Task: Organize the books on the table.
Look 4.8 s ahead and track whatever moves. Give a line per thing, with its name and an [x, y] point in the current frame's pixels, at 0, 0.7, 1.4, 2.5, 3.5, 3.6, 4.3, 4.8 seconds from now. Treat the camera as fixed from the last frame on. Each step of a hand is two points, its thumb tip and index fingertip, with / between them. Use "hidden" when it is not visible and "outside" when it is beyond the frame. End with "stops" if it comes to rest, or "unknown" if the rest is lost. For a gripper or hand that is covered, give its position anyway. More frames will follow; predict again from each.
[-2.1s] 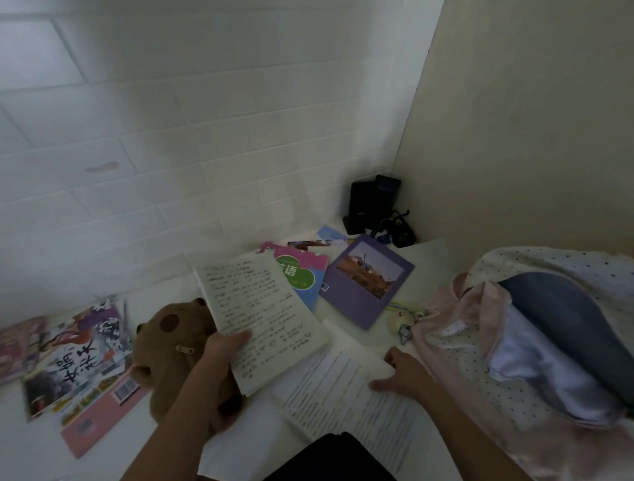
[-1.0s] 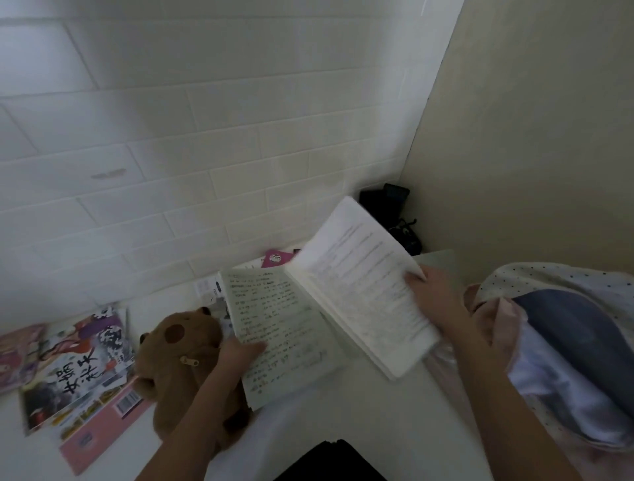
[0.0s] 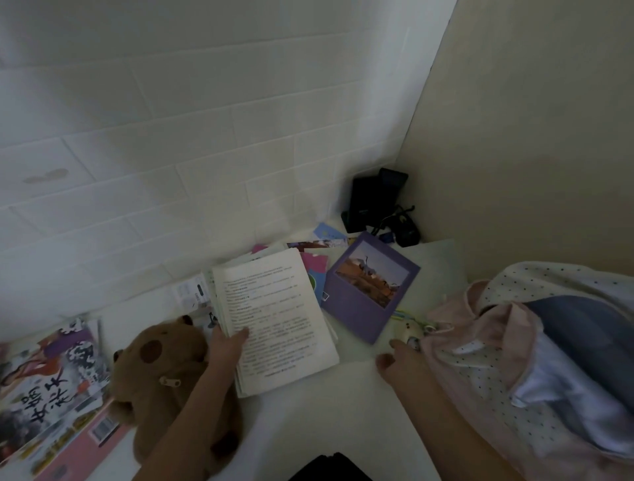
printed white paper booklet: [277, 320] [270, 324] [249, 318] [247, 387] hidden hidden hidden hidden
pale green handwritten sheet: [416, 298] [367, 294] [318, 317] [293, 337] [282, 330] [288, 328] [322, 330] [332, 344]
left hand: [247, 333]/[239, 324] [243, 336]/[239, 325] [259, 303]/[293, 335] [256, 298]/[266, 311] [243, 320]/[240, 310] [254, 315]/[245, 300] [294, 329]/[290, 307] [303, 345]/[300, 325]
right hand: [379, 354]/[385, 343] [395, 267]/[386, 256] [336, 305]/[333, 291] [360, 376]/[329, 365] [306, 344]/[310, 331] [309, 347]/[309, 325] [353, 314]/[349, 287] [360, 339]/[366, 305]

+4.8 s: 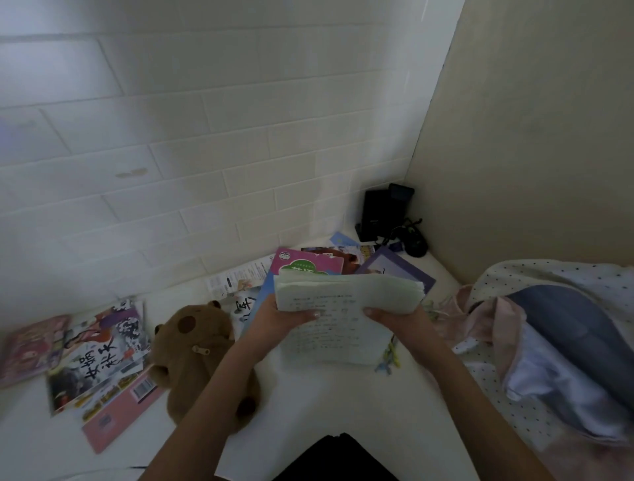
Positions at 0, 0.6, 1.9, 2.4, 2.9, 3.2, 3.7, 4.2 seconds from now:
pale green handwritten sheet: [342, 319] [338, 336] [356, 420] stops
pink and blue English textbook: [300, 266] [300, 266] [300, 266] [300, 266] [289, 251] [291, 258] [297, 295] [352, 386]
left hand: [316, 316]/[315, 297] [330, 342]/[323, 332] [273, 385]/[265, 392] [277, 365]/[276, 374] [269, 335]/[274, 344] [263, 320]/[262, 334] [231, 281]/[250, 287] [303, 368]/[308, 370]
right hand: [366, 312]/[372, 285] [374, 305]/[377, 304] [335, 357]/[339, 340] [328, 339]/[333, 335] [316, 311]/[319, 322] [306, 310]/[308, 300] [340, 316]/[334, 302] [390, 343]/[382, 328]

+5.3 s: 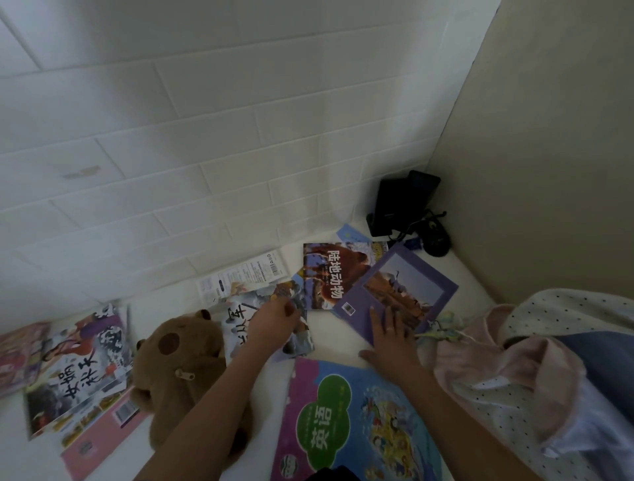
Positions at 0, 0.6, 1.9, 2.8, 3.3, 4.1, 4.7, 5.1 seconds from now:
bird encyclopedia with purple back cover: [396, 296] [414, 295] [355, 270] [358, 290] [375, 277] [358, 329] [359, 409] [345, 415]
land animals encyclopedia: [337, 273] [337, 273] [337, 273] [407, 279] hidden hidden hidden hidden
left hand: [295, 306]/[292, 315] [302, 301]/[299, 303] [340, 310]/[354, 296] [322, 304]/[319, 306] [303, 280]/[321, 278] [341, 353]/[343, 333] [317, 393]/[318, 395] [297, 375]/[285, 385]
right hand: [360, 344]/[375, 303] [396, 336]/[399, 302] [369, 306]/[361, 293] [325, 315]/[325, 339] [387, 286]/[384, 283] [371, 346]/[378, 343] [347, 383]/[353, 348] [341, 353]/[348, 337]

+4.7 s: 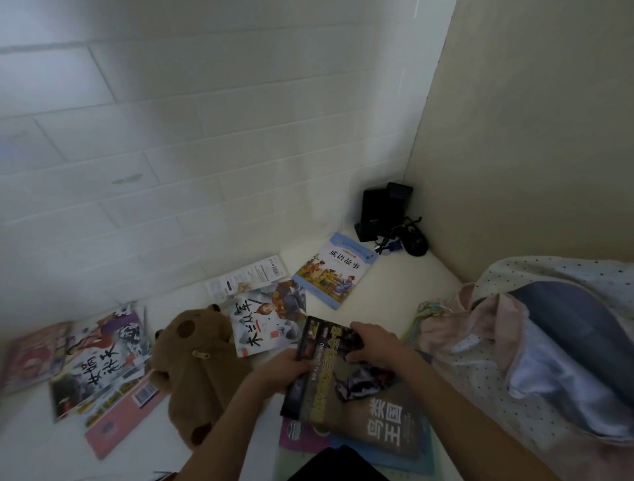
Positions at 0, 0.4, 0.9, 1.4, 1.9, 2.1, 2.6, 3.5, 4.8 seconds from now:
bird encyclopedia with purple back cover: [357, 392] [343, 399] stops
blue idiom storybook: [335, 270] [335, 270] [335, 270] [339, 267] [306, 285] [260, 309] [184, 337] [162, 338] [211, 284]
pink idiom storybook: [121, 414] [121, 414] [121, 414] [121, 414] [121, 414] [121, 414] [121, 414] [130, 412] [134, 340]
Nuwa picture booklet: [99, 362] [99, 362] [99, 362] [99, 362] [99, 362] [99, 362] [99, 362] [89, 353] hidden
left hand: [317, 364]/[319, 367] [300, 352]/[289, 363] [303, 283]/[296, 275] [306, 257]/[302, 266] [272, 298]/[270, 306] [209, 325]/[216, 340] [132, 393]/[77, 411] [120, 375]/[116, 375] [183, 311]/[191, 303]
right hand: [343, 356]/[348, 329] [338, 335]/[343, 323] [340, 283]/[337, 283] [335, 281]/[342, 283] [314, 280]/[319, 280] [267, 302]/[269, 299] [178, 329]/[179, 322] [152, 334]/[159, 332] [175, 333]/[183, 337]

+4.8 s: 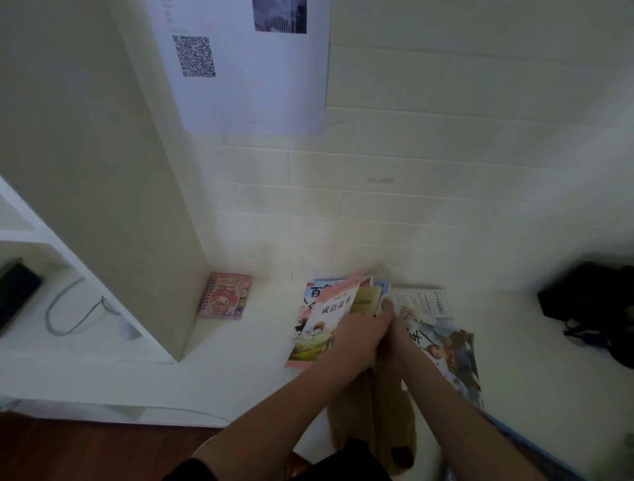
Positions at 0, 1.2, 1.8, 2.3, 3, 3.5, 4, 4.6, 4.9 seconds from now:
blue idiom storybook: [381, 296] [398, 307] [426, 296] [534, 374] [568, 460] outside outside stops
pink idiom storybook: [322, 325] [342, 319] [406, 360] hidden hidden hidden hidden hidden hidden
Mulan picture booklet: [446, 362] [446, 362] [446, 362] [446, 362] [446, 362] [446, 362] [457, 354] [450, 344] [485, 340]
left hand: [377, 320]/[377, 313] [334, 313]/[328, 317] [396, 280]/[403, 278] [526, 382]/[527, 357] [574, 456]/[574, 439] outside [444, 372]/[429, 359] [423, 329]/[413, 324] [458, 318]/[459, 324]
right hand: [348, 333]/[351, 339] [409, 295]/[400, 307] [462, 290]/[450, 293] [577, 373]/[568, 361] [594, 475]/[593, 465] outside/[557, 480] [497, 407]/[500, 384] [466, 363]/[477, 353] [477, 336]/[501, 311]

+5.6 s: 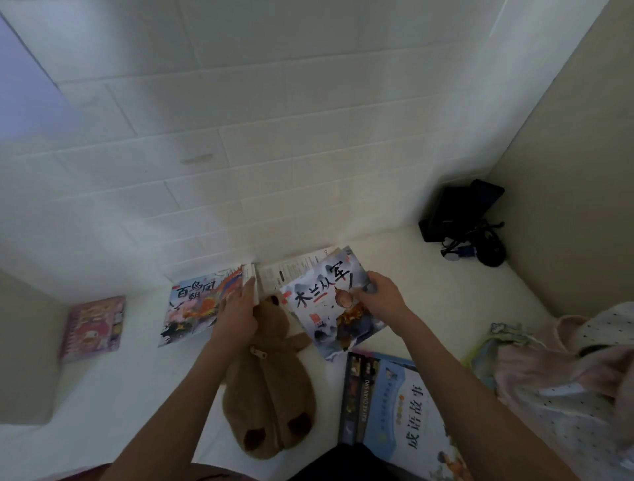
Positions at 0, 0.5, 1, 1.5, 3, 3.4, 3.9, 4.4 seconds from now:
Mulan picture booklet: [332, 303] [353, 305] [409, 343] [456, 304] [417, 290] [414, 305] [409, 308] hidden
Nuwa picture booklet: hidden hidden [373, 363] [382, 337] [342, 317] [347, 317] [374, 272] [395, 313]
colorful phoenix picture booklet: [203, 303] [213, 289] [345, 320] [377, 282] [450, 310] [451, 323] [446, 327] [454, 303]
left hand: [244, 314]/[250, 276] [233, 300]/[248, 264] [372, 365]/[369, 355] [373, 308]/[383, 274] [399, 331]/[381, 300] [351, 365]/[369, 323] [345, 254]/[348, 260] [360, 269]/[351, 264]
right hand: [352, 288]/[362, 291] [374, 294]/[377, 293] [417, 347]/[417, 349] [486, 309]/[488, 298] [466, 312]/[466, 316] [466, 328]/[465, 330] [466, 325]/[464, 332] [448, 306]/[436, 305]

